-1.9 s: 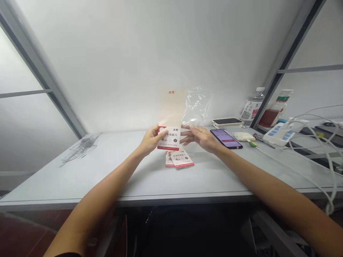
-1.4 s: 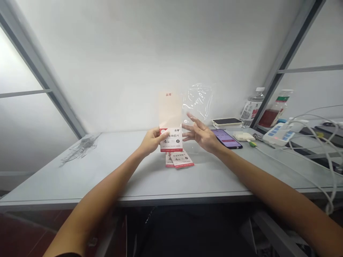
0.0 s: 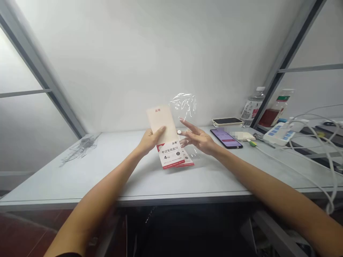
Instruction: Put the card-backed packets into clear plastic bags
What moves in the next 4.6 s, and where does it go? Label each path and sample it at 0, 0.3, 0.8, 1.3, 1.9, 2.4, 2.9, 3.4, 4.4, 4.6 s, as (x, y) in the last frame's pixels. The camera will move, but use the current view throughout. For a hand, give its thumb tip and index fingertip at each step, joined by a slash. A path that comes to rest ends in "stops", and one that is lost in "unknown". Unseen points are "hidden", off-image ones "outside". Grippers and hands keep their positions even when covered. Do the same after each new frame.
beige and red card packet: (166, 137) (167, 138) (167, 139) (170, 139) (174, 138) (179, 136) (181, 133) (181, 131) (177, 135) (177, 135)
clear plastic bag: (185, 127) (185, 128) (185, 128) (181, 134) (179, 136) (182, 134) (177, 133) stops
left hand: (165, 128)/(169, 133) (167, 129)/(167, 139) (168, 130)/(167, 139) (171, 133)/(163, 144) (165, 126)/(162, 136) (174, 140)/(172, 147) (171, 135)/(169, 141) (174, 139)/(174, 141) (173, 135)/(171, 144) (173, 136)/(171, 145)
right hand: (187, 133)/(181, 119) (187, 132)/(182, 118) (188, 132)/(183, 118) (182, 138)/(174, 132) (178, 143)/(174, 147) (182, 142)/(175, 141) (181, 138)/(176, 140) (182, 138)/(177, 141) (178, 147)/(175, 148) (178, 148)/(175, 148)

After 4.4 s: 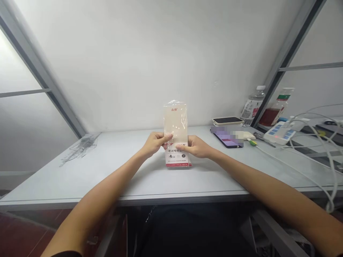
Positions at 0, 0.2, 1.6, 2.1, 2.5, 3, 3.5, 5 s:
beige and red card packet: (176, 136) (176, 136) (178, 136) (176, 151) (178, 150) (177, 150) (178, 148) (181, 142)
clear plastic bag: (176, 134) (176, 134) (178, 135) (176, 151) (178, 150) (177, 150) (178, 148) (181, 142)
left hand: (172, 136)/(170, 145) (172, 136)/(170, 145) (171, 134)/(171, 141) (168, 140)/(159, 148) (171, 144)/(160, 151) (171, 146)/(161, 153) (176, 146)/(168, 150) (173, 144)/(168, 150)
right hand: (177, 147)/(174, 148) (177, 148)/(174, 148) (178, 144)/(175, 146) (179, 147)/(190, 152) (182, 149)/(195, 155) (185, 150)/(192, 153) (183, 152)/(192, 155) (182, 149)/(186, 153)

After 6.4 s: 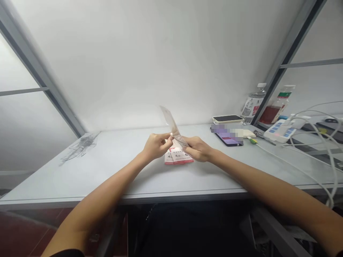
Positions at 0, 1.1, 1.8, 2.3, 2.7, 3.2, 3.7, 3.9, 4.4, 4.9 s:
beige and red card packet: (175, 133) (176, 129) (180, 127) (182, 125) (180, 125) (179, 127) (174, 128) (170, 128) (173, 128) (153, 134)
clear plastic bag: (175, 133) (177, 129) (180, 126) (181, 125) (179, 125) (179, 127) (178, 127) (182, 127) (184, 126) (194, 130)
left hand: (172, 138)/(171, 147) (168, 137)/(171, 133) (169, 132)/(169, 134) (168, 130)/(166, 132) (165, 129)/(162, 129) (167, 131)/(170, 133) (167, 130)/(166, 135) (161, 126)/(159, 132) (167, 134)/(164, 139) (152, 136)/(147, 139)
right hand: (186, 149)/(178, 149) (181, 144)/(175, 142) (184, 137)/(179, 141) unknown

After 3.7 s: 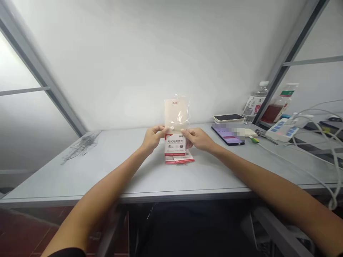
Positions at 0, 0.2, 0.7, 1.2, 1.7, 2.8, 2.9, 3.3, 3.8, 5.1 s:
beige and red card packet: (175, 127) (171, 127) (174, 127) (153, 133) (149, 140) stops
beige and red card packet: (183, 158) (183, 158) (183, 158) (183, 158) (183, 158) (190, 130) (188, 131) (182, 140) (182, 141) (178, 143)
clear plastic bag: (178, 126) (183, 126) (185, 125) (195, 129) (202, 140) hidden hidden hidden hidden hidden
clear plastic bag: (183, 158) (183, 158) (183, 158) (183, 158) (183, 158) (190, 130) (188, 131) (182, 140) (183, 141) (178, 143)
left hand: (168, 128)/(166, 134) (162, 125)/(160, 131) (168, 133)/(165, 138) (153, 135)/(147, 138) (157, 138)/(149, 142) (174, 139)/(172, 146) (175, 141)/(172, 144) (175, 141)/(173, 144) (175, 142)/(174, 146) (172, 140)/(171, 147)
right hand: (181, 130)/(184, 142) (184, 129)/(188, 139) (186, 128)/(189, 137) (198, 131)/(203, 138) (206, 137)/(214, 140) (186, 129)/(188, 136) (184, 133)/(185, 138) (183, 141)/(183, 146) unknown

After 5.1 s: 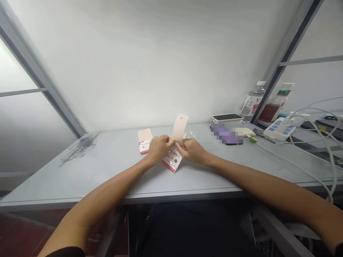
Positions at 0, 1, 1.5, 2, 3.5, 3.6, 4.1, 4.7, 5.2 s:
beige and red card packet: (176, 143) (182, 131) (175, 129) (145, 142) stops
beige and red card packet: (171, 157) (171, 157) (171, 157) (171, 157) (178, 147) (177, 139) (185, 135) (181, 136) (180, 135)
clear plastic bag: (176, 143) (181, 129) (184, 132) (209, 139) hidden hidden hidden hidden hidden
clear plastic bag: (171, 157) (171, 157) (171, 157) (171, 157) (178, 147) (177, 139) (185, 135) (181, 136) (180, 135)
left hand: (171, 140)/(170, 148) (169, 130)/(171, 132) (165, 125)/(164, 132) (140, 139)/(136, 141) (161, 149)/(162, 152) (162, 142)/(162, 148) (175, 140)/(174, 137) (173, 138)/(171, 140) (172, 138)/(173, 137)
right hand: (176, 145)/(181, 151) (182, 135)/(178, 131) (188, 125)/(187, 135) (207, 131)/(211, 135) (183, 138)/(192, 147) (183, 137)/(191, 147) (181, 138)/(182, 144) (179, 141)/(179, 144) (180, 144)/(174, 138)

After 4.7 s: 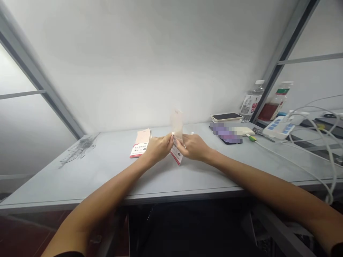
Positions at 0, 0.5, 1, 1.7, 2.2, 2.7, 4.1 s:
beige and red card packet: (177, 138) (175, 137) (177, 133) (177, 130) (159, 128) hidden (155, 133)
clear plastic bag: (177, 137) (175, 136) (177, 131) (178, 129) (195, 125) (202, 138) (204, 138)
left hand: (171, 138)/(170, 140) (170, 139)/(171, 138) (168, 134)/(166, 125) (168, 130)/(167, 135) (150, 125)/(148, 130) unknown
right hand: (178, 142)/(178, 145) (178, 144)/(172, 139) (177, 138)/(174, 142) (182, 129)/(181, 134) (199, 121)/(196, 127) (201, 128)/(205, 127) (197, 140)/(207, 139)

